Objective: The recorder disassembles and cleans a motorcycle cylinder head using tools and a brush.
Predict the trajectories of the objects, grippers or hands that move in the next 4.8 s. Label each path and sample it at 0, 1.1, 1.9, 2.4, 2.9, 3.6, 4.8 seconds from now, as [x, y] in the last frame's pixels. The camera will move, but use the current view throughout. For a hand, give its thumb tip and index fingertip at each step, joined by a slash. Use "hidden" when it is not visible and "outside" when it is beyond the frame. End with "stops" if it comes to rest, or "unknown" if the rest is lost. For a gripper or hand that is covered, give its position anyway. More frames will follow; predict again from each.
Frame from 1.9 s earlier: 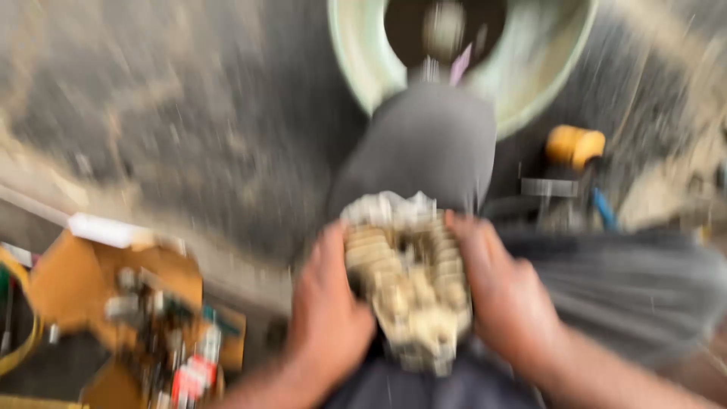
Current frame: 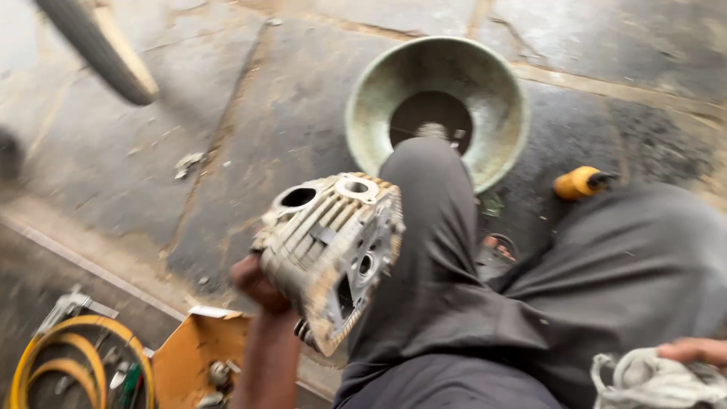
finned metal cylinder head: [332, 257] [463, 266] [501, 301] [495, 302] [500, 314] [479, 286] [521, 261]
off-white cloth rag: hidden [593, 371] hidden hidden hidden hidden [662, 381]
left hand: [267, 261]/[283, 200] [475, 276]/[449, 216] [440, 239]/[456, 211] [406, 237]/[407, 189] [411, 246]/[406, 189] [427, 303]/[400, 201] outside

